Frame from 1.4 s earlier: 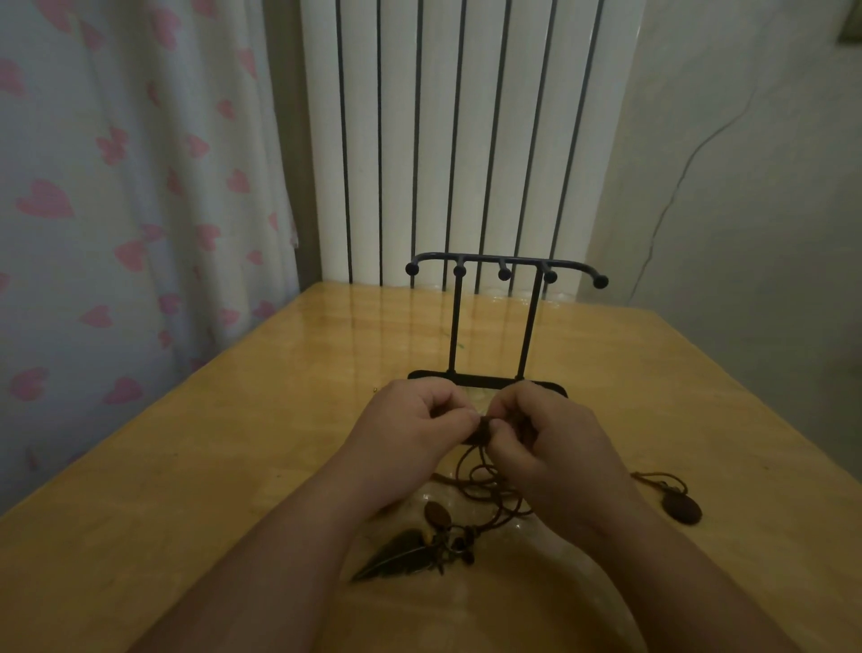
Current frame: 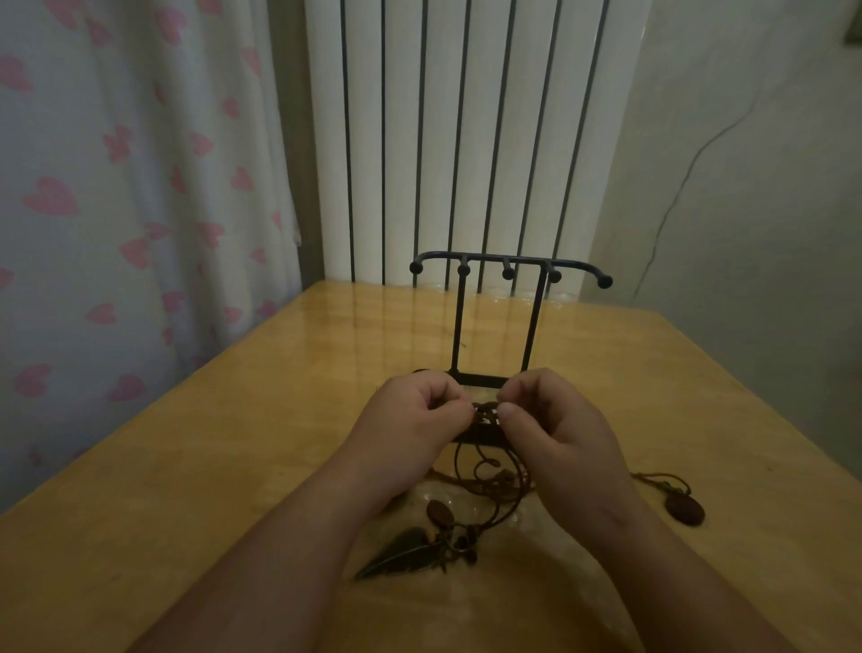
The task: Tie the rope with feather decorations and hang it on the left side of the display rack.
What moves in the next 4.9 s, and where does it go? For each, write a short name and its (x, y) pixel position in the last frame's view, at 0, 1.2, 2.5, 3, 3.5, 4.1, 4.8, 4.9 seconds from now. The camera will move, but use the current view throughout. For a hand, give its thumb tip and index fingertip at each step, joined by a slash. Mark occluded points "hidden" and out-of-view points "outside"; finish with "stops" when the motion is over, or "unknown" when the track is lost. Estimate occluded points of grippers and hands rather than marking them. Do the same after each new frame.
brown cord with feather pendant and charms: (478, 487) (482, 471) (458, 471) (459, 471) (460, 468) (466, 468) stops
left hand: (473, 399)/(477, 418) (446, 381)/(463, 405) (470, 387)/(480, 402) (473, 395)/(483, 408) (462, 387)/(473, 406) (472, 392)/(483, 423) (479, 393)/(500, 411) (480, 392)/(500, 412)
right hand: (495, 401)/(491, 401) (525, 412)/(513, 388) (510, 388)/(483, 426) (505, 403)/(494, 426) (504, 398)/(503, 450) (527, 379)/(511, 401) (560, 364)/(544, 369) (551, 370)/(532, 362)

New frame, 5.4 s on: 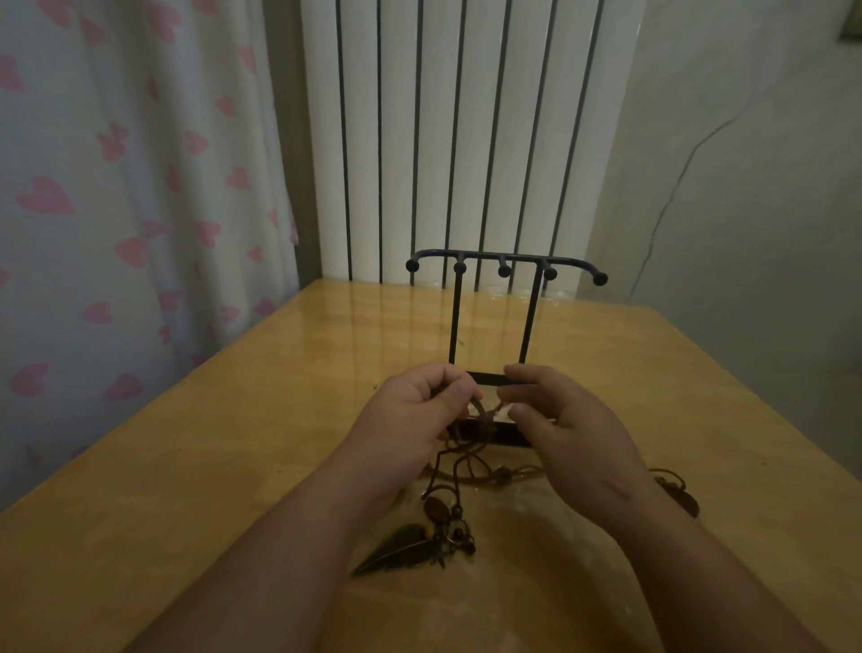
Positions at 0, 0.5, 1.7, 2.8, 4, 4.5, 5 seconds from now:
brown cord with feather pendant and charms: (461, 466) (464, 466) (469, 470) (467, 483) (463, 476) (465, 474) (468, 471)
left hand: (471, 378)/(491, 397) (461, 371)/(476, 377) (496, 401)/(501, 413) (484, 410)/(505, 419) (454, 383)/(461, 390) (458, 382)/(474, 390) (490, 397)/(494, 397)
right hand: (510, 400)/(498, 357) (486, 427)/(471, 407) (506, 397)/(492, 397) (503, 408)/(491, 416) (478, 418)/(474, 402) (491, 405)/(485, 409) (498, 399)/(494, 397)

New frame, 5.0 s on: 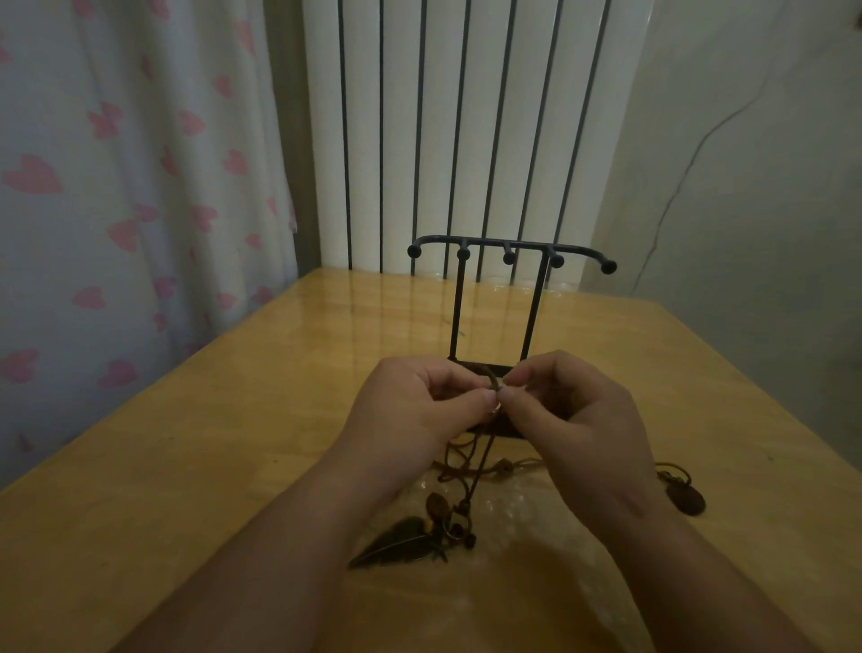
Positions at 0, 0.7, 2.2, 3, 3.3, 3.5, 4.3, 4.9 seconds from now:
left hand: (495, 388)/(499, 388) (489, 393)/(509, 402) (480, 386)/(490, 391) (484, 390)/(511, 406) (483, 384)/(501, 398) (490, 389)/(498, 390) (489, 393)/(509, 410) (487, 384)/(496, 396)
right hand: (503, 390)/(499, 387) (509, 393)/(495, 405) (494, 396)/(494, 390) (512, 380)/(499, 383) (509, 381)/(499, 383) (506, 379)/(497, 381) (507, 390)/(494, 404) (504, 382)/(491, 381)

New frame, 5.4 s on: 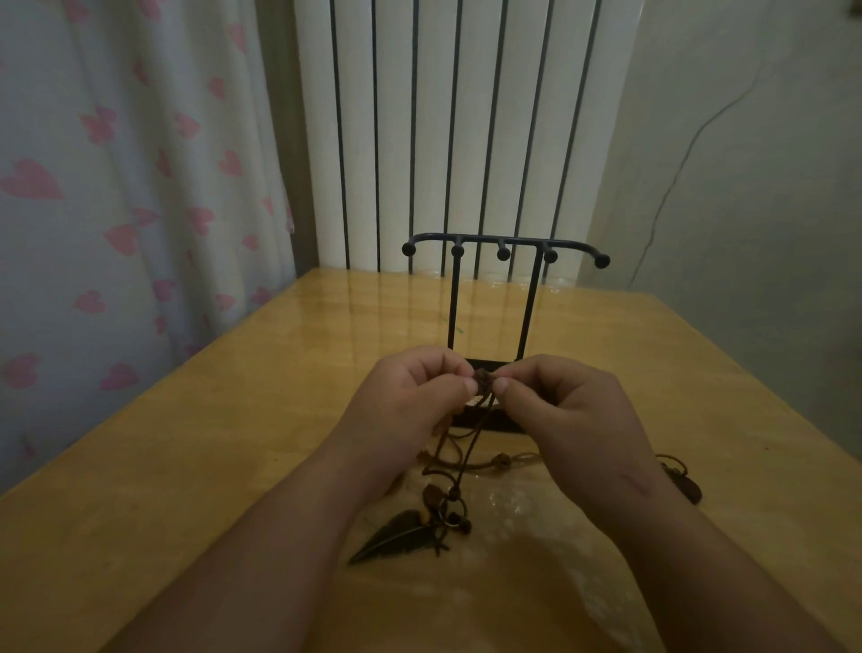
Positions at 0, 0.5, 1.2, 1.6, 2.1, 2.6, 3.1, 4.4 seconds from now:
brown cord with feather pendant and charms: (463, 455) (458, 456) (469, 459) (496, 468) (489, 467) stops
left hand: (478, 377)/(489, 395) (474, 372)/(486, 387) (477, 373)/(490, 382) (477, 382)/(489, 388) (482, 390)/(491, 395) (486, 382)/(483, 382) (483, 381)/(491, 376) (484, 395)/(489, 383)
right hand: (498, 379)/(481, 390) (474, 391)/(474, 404) (479, 396)/(482, 379) (505, 413)/(490, 425) (494, 391)/(482, 394) (494, 391)/(491, 390) (489, 394)/(485, 391) (489, 396)/(493, 390)

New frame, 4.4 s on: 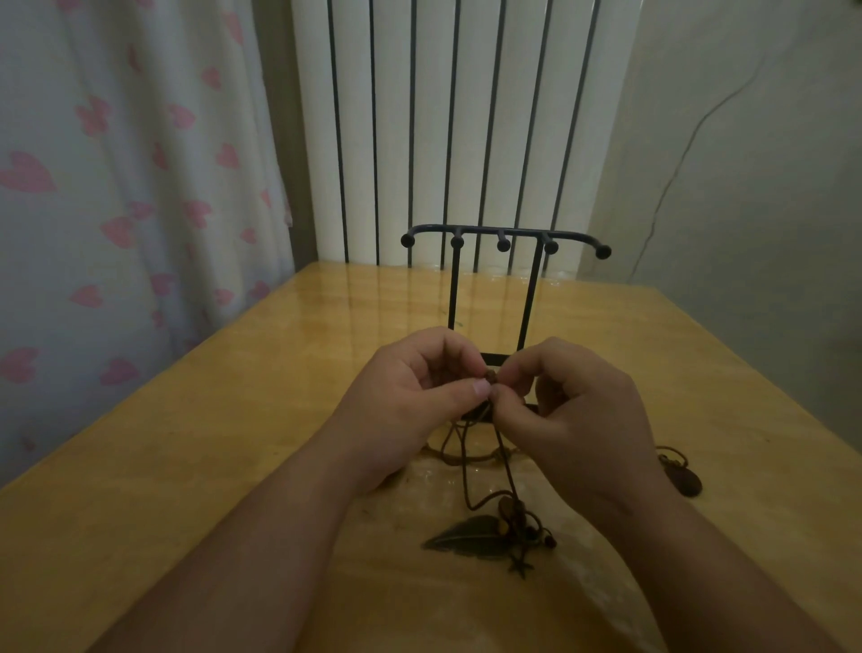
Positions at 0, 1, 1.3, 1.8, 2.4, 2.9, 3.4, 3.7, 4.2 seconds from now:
brown cord with feather pendant and charms: (488, 460) (488, 458) (489, 458) (488, 461) (479, 434) (468, 432) (472, 434) (476, 426) (473, 426)
left hand: (484, 387)/(490, 374) (481, 379)/(493, 368) (481, 384)/(490, 367) (487, 397)/(479, 364) (459, 356)/(470, 332) (452, 349)/(479, 363) (483, 376)/(488, 368) (445, 351)/(463, 344) (454, 371)/(477, 360)
right hand: (489, 388)/(493, 381) (492, 381)/(489, 382) (493, 379)/(489, 377) (495, 394)/(498, 396) (503, 369)/(494, 376) (509, 364)/(502, 374) (510, 364)/(502, 375) (516, 367)/(513, 372) (497, 369)/(486, 366)

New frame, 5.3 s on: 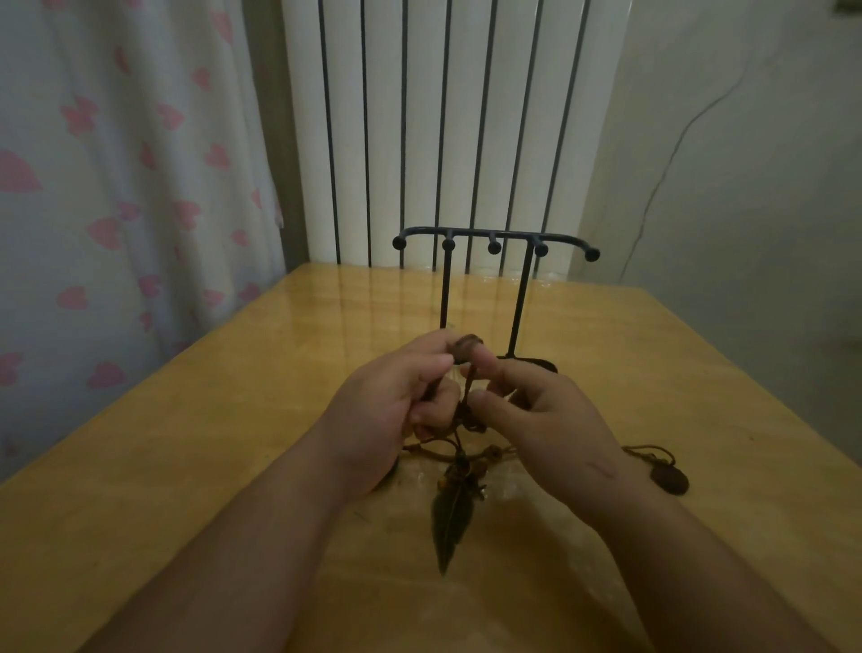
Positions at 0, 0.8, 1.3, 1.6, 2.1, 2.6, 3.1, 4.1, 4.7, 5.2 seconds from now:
brown cord with feather pendant and charms: (466, 425) (480, 431) (468, 428) (471, 426) (475, 423) (474, 405) (476, 417) (460, 439) (463, 439) (463, 458)
left hand: (444, 356)/(500, 364) (476, 380)/(486, 346) (466, 380)/(473, 384) (436, 360)/(448, 364) (455, 372)/(466, 376) (446, 402)/(460, 403) (484, 387)/(491, 394) (425, 368)/(451, 345) (426, 370)/(454, 368) (423, 374)/(454, 374)
right hand: (469, 386)/(456, 362) (524, 363)/(506, 368) (564, 345)/(550, 358) (538, 357)/(557, 368) (541, 337)/(520, 369) (618, 313)/(599, 329) (586, 319)/(570, 341) (580, 338)/(566, 348) (554, 340)/(529, 363) (510, 373)/(517, 361)

